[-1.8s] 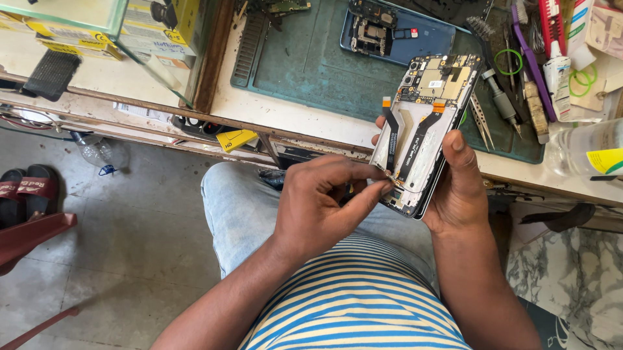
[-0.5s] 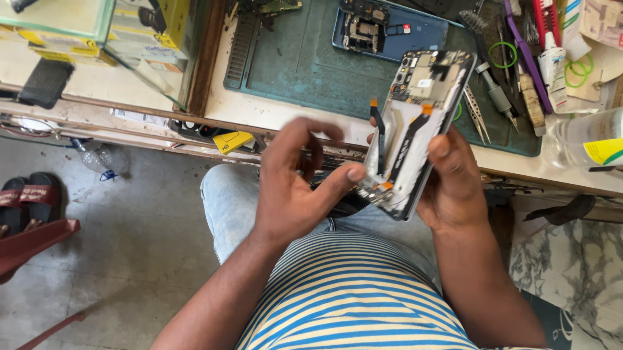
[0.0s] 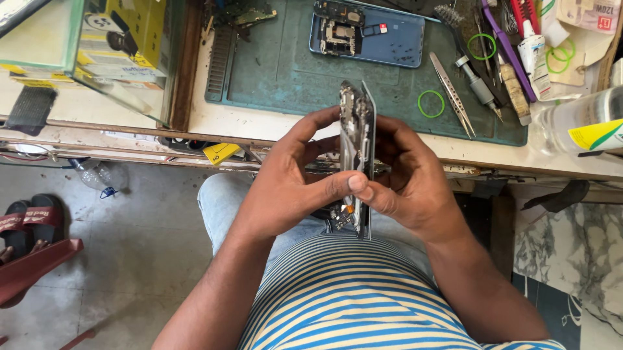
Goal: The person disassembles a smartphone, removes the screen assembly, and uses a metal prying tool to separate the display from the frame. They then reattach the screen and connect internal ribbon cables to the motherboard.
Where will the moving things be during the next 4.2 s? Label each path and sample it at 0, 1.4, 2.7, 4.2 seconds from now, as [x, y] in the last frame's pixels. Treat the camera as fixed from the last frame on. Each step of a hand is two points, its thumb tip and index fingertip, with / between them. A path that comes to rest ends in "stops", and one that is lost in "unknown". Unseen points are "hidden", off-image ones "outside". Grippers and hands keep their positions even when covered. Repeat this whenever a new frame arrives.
opened smartphone with white screen assembly: [356, 157] [344, 155] [319, 159] [338, 139]
left hand: [361, 179]/[345, 111] [342, 184]/[331, 107] [316, 171]/[312, 105] [339, 127]/[314, 93]
right hand: [362, 193]/[364, 121] [354, 204]/[364, 116] [338, 218]/[344, 135] [383, 206]/[367, 153]

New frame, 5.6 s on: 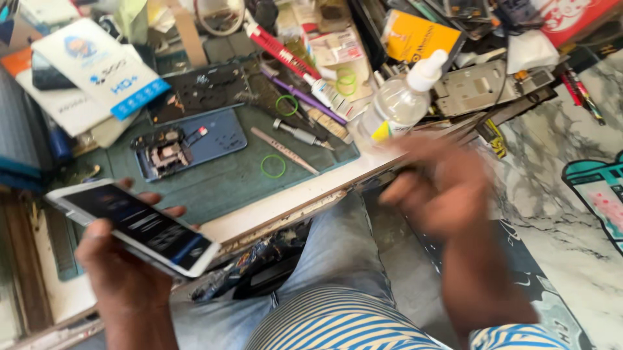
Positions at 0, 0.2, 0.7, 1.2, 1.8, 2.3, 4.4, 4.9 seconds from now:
opened smartphone with white screen assembly: [134, 227] [130, 206] [140, 205] [143, 206] [145, 207] [148, 208] [177, 199] [172, 203]
dark glossy smartphone: [516, 12] [516, 12] [515, 8] [516, 11] [502, 12] [504, 11] hidden outside
left hand: [100, 224]/[127, 183] [98, 201]/[124, 164] [110, 198]/[131, 164] [115, 197]/[134, 165] [117, 195]/[135, 165] [123, 197]/[138, 165] [144, 187]/[148, 161] [154, 180]/[158, 168]
right hand: [380, 182]/[397, 144] [541, 39]/[560, 19] [498, 36]/[538, 4] [495, 38]/[532, 8] [492, 34]/[530, 12] [496, 36]/[534, 13] unknown

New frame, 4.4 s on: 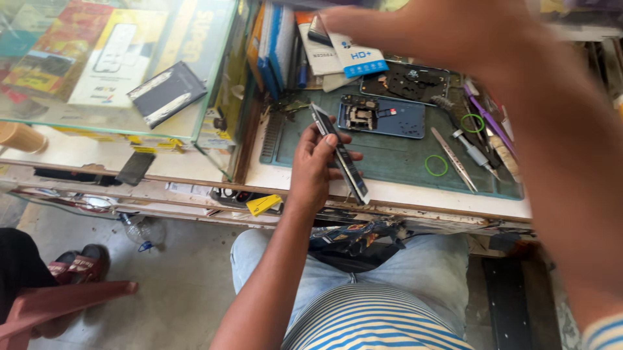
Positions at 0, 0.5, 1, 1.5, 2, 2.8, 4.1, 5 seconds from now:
opened smartphone with white screen assembly: [341, 156] [337, 156] [333, 157] [371, 197] [380, 204] [382, 205] [382, 212] [379, 212]
dark glossy smartphone: hidden [130, 4] [126, 23] hidden hidden hidden hidden hidden
left hand: [332, 135]/[333, 119] [330, 135]/[330, 128] [324, 138]/[327, 121] [375, 182]/[364, 153] [389, 201]/[372, 161] [391, 218]/[376, 160] [380, 232]/[378, 169] [383, 230]/[378, 170]

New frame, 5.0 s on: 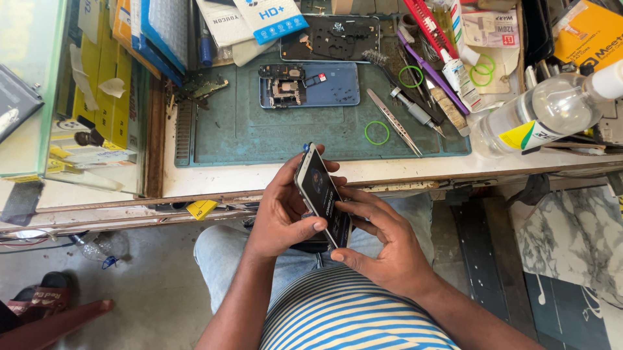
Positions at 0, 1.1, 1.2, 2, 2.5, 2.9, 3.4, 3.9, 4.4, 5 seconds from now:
opened smartphone with white screen assembly: [323, 199] [352, 183] [346, 187] [313, 180] [312, 184] [317, 189] [322, 197] [327, 200] [330, 204] [332, 204]
left hand: [326, 224]/[316, 147] [331, 171]/[345, 135] [326, 169]/[348, 134] [312, 166]/[310, 131] [310, 166]/[310, 133] [319, 166]/[320, 142] [328, 169]/[335, 150] [329, 169]/[340, 155] [335, 171]/[345, 162] [336, 171]/[348, 164]
right hand: [334, 257]/[338, 202] [416, 201]/[356, 192] [409, 202]/[350, 196] [369, 219]/[354, 210] [365, 224]/[354, 211] [370, 231]/[361, 213] [361, 233]/[353, 223] [364, 231]/[346, 222] [368, 235]/[352, 230] [369, 242]/[352, 236]

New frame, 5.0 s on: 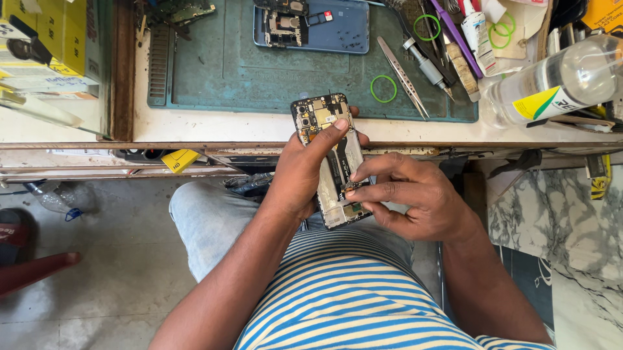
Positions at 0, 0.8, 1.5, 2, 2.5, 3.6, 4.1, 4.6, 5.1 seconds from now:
opened smartphone with white screen assembly: [332, 160] [335, 163] [338, 166] [342, 169] [337, 163] [316, 146] [317, 145] [317, 142] [324, 140]
left hand: [340, 121]/[353, 116] [346, 124]/[359, 118] [354, 131]/[364, 122] [360, 134]/[370, 125] [348, 125]/[361, 116] [327, 127]/[324, 90] [328, 126]/[320, 90] [329, 125]/[318, 88] [333, 133]/[321, 87]
right hand: [368, 204]/[353, 197] [363, 208]/[355, 200] [358, 212]/[352, 196] [369, 221]/[362, 207] [368, 232]/[373, 220] [367, 201]/[358, 192] [366, 197]/[354, 188] [366, 190]/[351, 181] [377, 184]/[365, 165]

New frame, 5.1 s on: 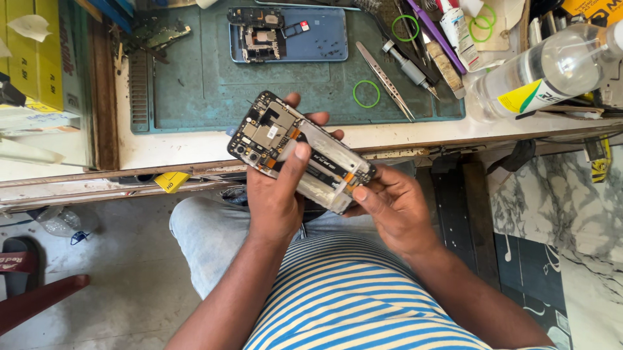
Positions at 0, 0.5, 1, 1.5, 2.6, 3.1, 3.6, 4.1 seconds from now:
opened smartphone with white screen assembly: [302, 153] [333, 168] [320, 175] [326, 183] [338, 215] [329, 220] [319, 224] [319, 226]
left hand: [306, 149]/[293, 101] [282, 155]/[299, 150] [278, 171]/[288, 167] [290, 190]/[297, 173] [317, 207]/[331, 197] [319, 200]/[333, 201] [318, 185]/[327, 197] [317, 187]/[326, 194]
right hand: [361, 191]/[348, 173] [394, 189]/[381, 167] [387, 177]/[378, 163] [387, 176]/[380, 157] [373, 183]/[363, 171] [365, 187]/[354, 173] [352, 190]/[342, 172] [355, 194]/[342, 174]

